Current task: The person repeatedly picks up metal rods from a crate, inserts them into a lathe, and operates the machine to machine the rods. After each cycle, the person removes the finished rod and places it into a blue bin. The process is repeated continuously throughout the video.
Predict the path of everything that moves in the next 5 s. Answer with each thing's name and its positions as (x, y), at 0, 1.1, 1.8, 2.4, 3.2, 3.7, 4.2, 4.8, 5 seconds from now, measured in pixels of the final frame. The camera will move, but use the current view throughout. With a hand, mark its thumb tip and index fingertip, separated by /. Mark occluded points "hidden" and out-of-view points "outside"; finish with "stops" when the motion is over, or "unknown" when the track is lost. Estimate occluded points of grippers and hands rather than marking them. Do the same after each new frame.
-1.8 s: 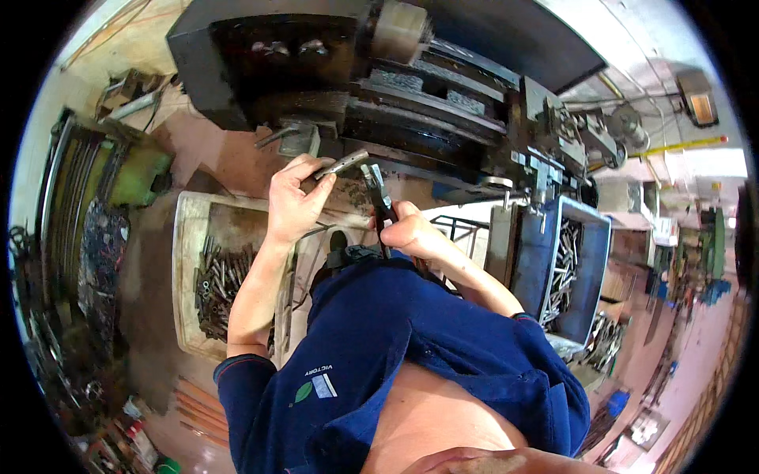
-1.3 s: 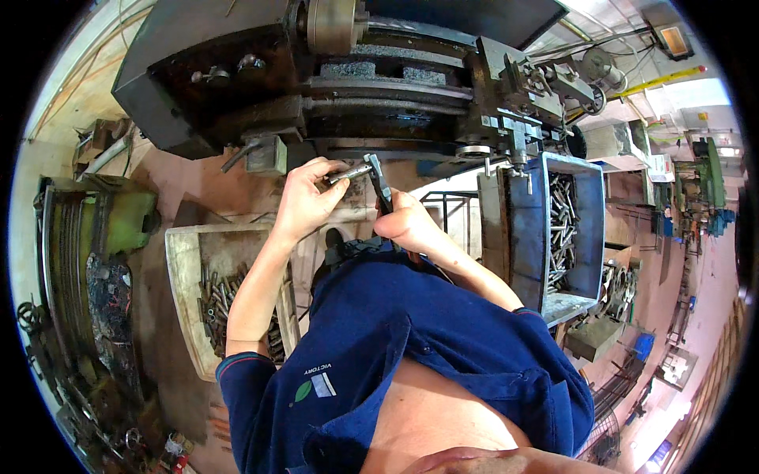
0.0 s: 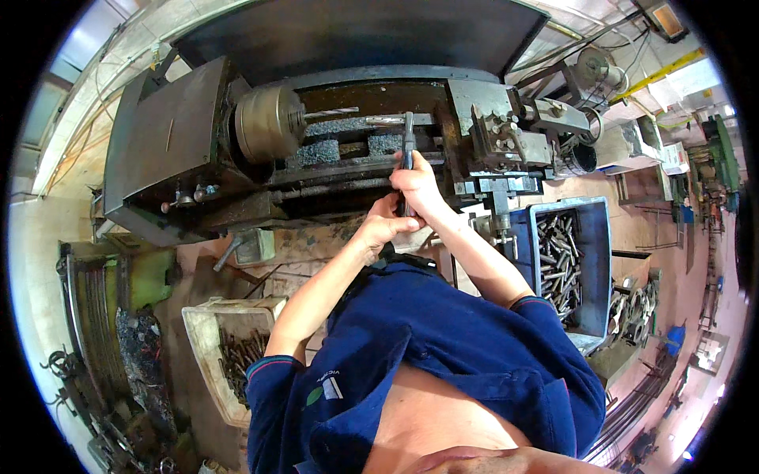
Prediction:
red-handled pliers: (407, 164) (360, 150) (361, 149) (362, 145) (356, 145) (358, 145) (422, 156) (474, 256) (482, 280)
short hollow metal rod: (388, 120) (335, 114) (335, 115) (332, 112) (333, 111) (331, 112) (423, 108) (501, 234) (515, 261)
left hand: (417, 225)/(415, 197) (380, 215)/(380, 191) (380, 208)/(381, 197) (383, 205)/(385, 194) (377, 203)/(379, 197) (381, 204)/(381, 192) (419, 220)/(414, 190) (423, 289)/(434, 236) (413, 287)/(415, 262)
right hand: (395, 175)/(395, 159) (351, 165)/(356, 153) (349, 163)/(355, 156) (351, 158)/(357, 155) (349, 157)/(353, 152) (350, 158)/(354, 154) (411, 167)/(412, 153) (464, 249)/(465, 236) (479, 283)/(477, 271)

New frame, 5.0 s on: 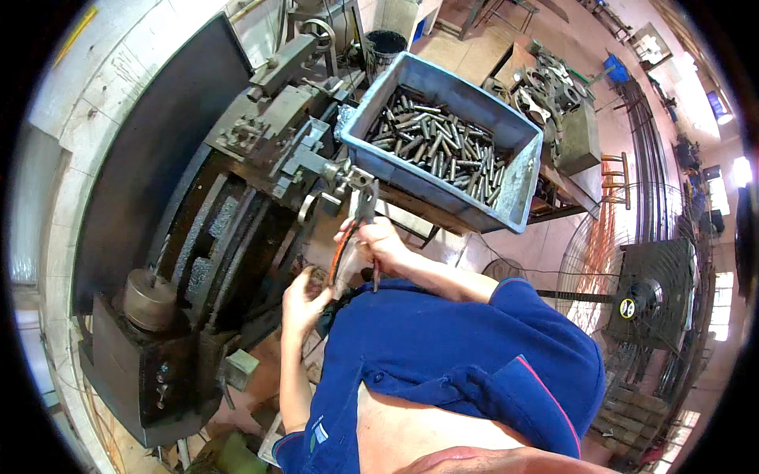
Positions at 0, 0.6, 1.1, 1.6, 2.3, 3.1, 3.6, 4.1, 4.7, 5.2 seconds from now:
red-handled pliers: (361, 229) (430, 170) (325, 307) (327, 325) (304, 372) (312, 342) (286, 303) (242, 237) (216, 229) (211, 231)
short hollow metal rod: hidden hidden hidden (313, 446) (266, 391) (278, 354) (243, 289) (208, 226) (187, 225) (181, 225)
left hand: (332, 289)/(317, 271) (325, 330)/(306, 326) (324, 440)/(321, 442) (327, 439)/(324, 440) (264, 408)/(266, 404) (269, 369)/(272, 361) (341, 338)/(321, 318) (291, 266)/(272, 246) (260, 251)/(254, 237) (251, 258)/(250, 244)
right hand: (360, 233)/(349, 228) (449, 160)/(417, 157) (312, 294)/(303, 306) (317, 320)/(309, 325) (327, 380)/(320, 377) (328, 358)/(325, 350) (283, 312)/(279, 306) (242, 254)/(233, 241) (218, 245)/(219, 235) (213, 245)/(215, 238)

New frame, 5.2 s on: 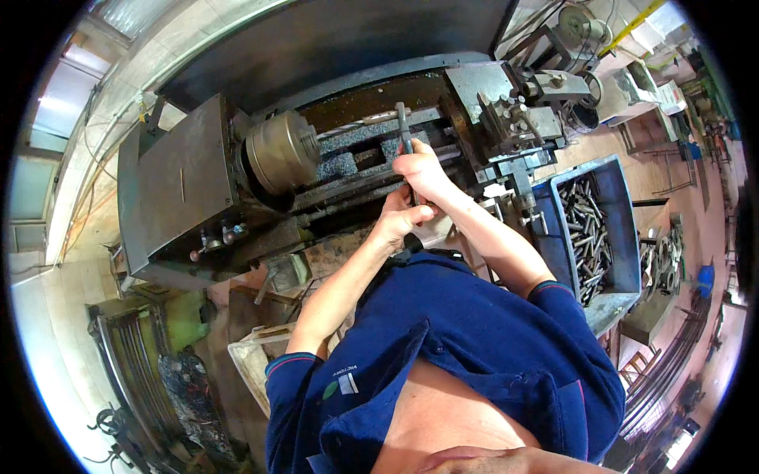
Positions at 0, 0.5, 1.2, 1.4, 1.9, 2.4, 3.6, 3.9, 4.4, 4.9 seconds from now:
red-handled pliers: (408, 149) (389, 157) (387, 157) (372, 159) (386, 154) (375, 157) (366, 155) (395, 151) (459, 197) (496, 265)
short hollow metal rod: (383, 116) (362, 124) (359, 126) (342, 130) (361, 125) (346, 128) (338, 131) (372, 116) (471, 168) (538, 242)
left hand: (434, 210)/(429, 192) (418, 215)/(413, 198) (414, 217)/(411, 199) (411, 215)/(407, 198) (419, 219)/(413, 194) (407, 217)/(403, 194) (401, 208)/(397, 201) (424, 208)/(417, 197) (436, 241)/(426, 195) (444, 283)/(453, 253)
right hand: (397, 162)/(402, 157) (379, 169)/(383, 165) (373, 173)/(378, 167) (366, 176)/(372, 167) (378, 172)/(381, 165) (367, 174)/(373, 166) (359, 169)/(365, 165) (387, 161)/(390, 158) (450, 206)/(449, 177) (497, 263)/(493, 253)

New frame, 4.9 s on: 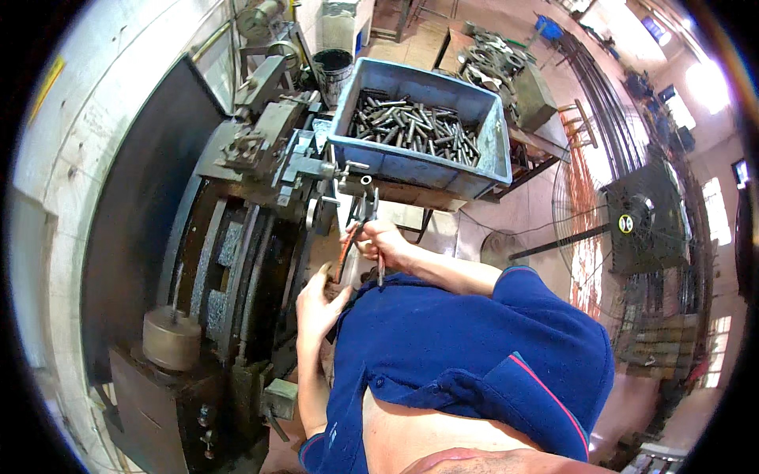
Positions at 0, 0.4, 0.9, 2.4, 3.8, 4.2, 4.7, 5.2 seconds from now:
red-handled pliers: (364, 232) (422, 162) (361, 242) (345, 276) (338, 339) (335, 324) (336, 303) (268, 260)
short hollow metal rod: hidden hidden hidden hidden (302, 370) (305, 343) (299, 306) (228, 255)
left hand: (348, 289)/(329, 266) (317, 321)/(302, 311) (359, 339)/(341, 330) (378, 431)/(374, 432) (304, 391)/(303, 384) (302, 360)/(302, 354) (322, 341)/(315, 331) (324, 275)/(300, 267)
right hand: (362, 231)/(351, 229) (435, 155)/(416, 147) (356, 230)/(343, 236) (338, 266)/(335, 288) (360, 343)/(349, 345) (357, 337)/(342, 328) (350, 317)/(343, 317) (271, 271)/(266, 268)

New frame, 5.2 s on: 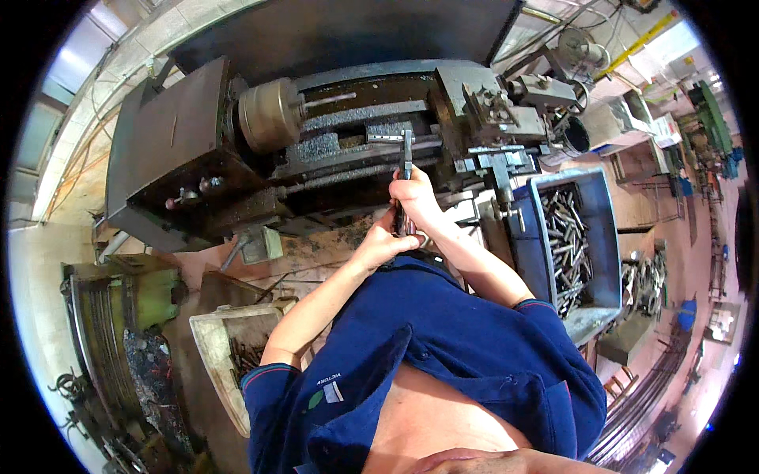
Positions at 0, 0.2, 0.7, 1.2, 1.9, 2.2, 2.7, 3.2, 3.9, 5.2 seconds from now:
red-handled pliers: (404, 179) (408, 151) (403, 129) (367, 131) (371, 133) (365, 134) (369, 133) (351, 134) (366, 130) (438, 171)
short hollow metal rod: (389, 137) (389, 111) (381, 95) (343, 101) (348, 103) (343, 104) (348, 102) (333, 103) (340, 100) (454, 138)
left hand: (417, 240)/(411, 212) (421, 208)/(416, 186) (426, 178)/(420, 159) (394, 189)/(390, 172) (391, 189)/(392, 175) (389, 188)/(390, 170) (390, 194)/(390, 176) (373, 186)/(376, 180) (389, 182)/(387, 180) (413, 221)/(409, 177)
right hand: (395, 186)/(395, 180) (398, 162)/(394, 148) (393, 139)/(393, 132) (358, 146)/(364, 141) (361, 147)/(364, 140) (358, 150)/(362, 141) (359, 147)/(364, 140) (340, 148)/(349, 145) (357, 143)/(361, 142) (428, 180)/(428, 157)

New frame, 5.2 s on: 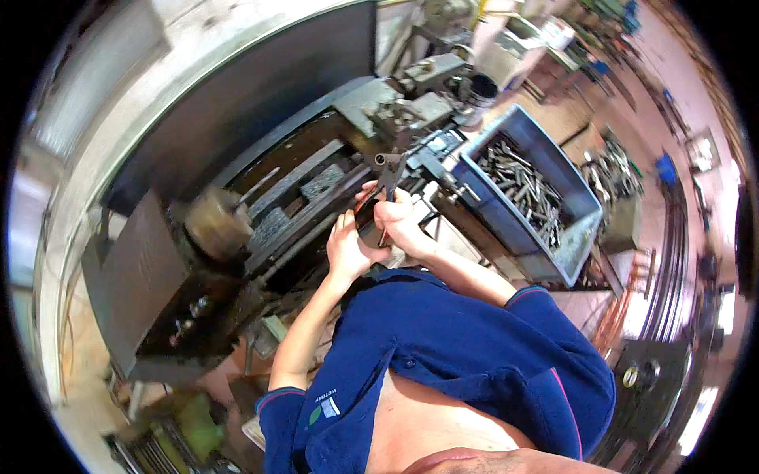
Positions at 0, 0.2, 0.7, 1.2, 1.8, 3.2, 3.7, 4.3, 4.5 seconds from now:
red-handled pliers: (382, 196) (418, 216) (522, 214) (468, 233) (421, 255) (357, 334) (368, 318) (364, 283) (363, 267)
short hollow metal rod: (381, 160) (427, 180) hidden hidden hidden hidden hidden hidden hidden
short hollow metal rod: hidden hidden hidden hidden hidden (304, 371) (331, 325) (332, 252) (330, 234)
left hand: (384, 247)/(361, 213) (407, 270)/(387, 229) (350, 285)/(341, 271) (382, 327)/(362, 322) (320, 415)/(317, 416) (310, 386)/(303, 380) (335, 334)/(331, 328) (398, 330)/(384, 308) (401, 315)/(381, 288)
right hand: (377, 208)/(368, 189) (409, 225)/(405, 207) (537, 212)/(532, 201) (480, 217)/(455, 213) (425, 237)/(400, 247) (375, 342)/(362, 344) (385, 338)/(376, 324) (359, 293)/(353, 286) (354, 276)/(355, 268)

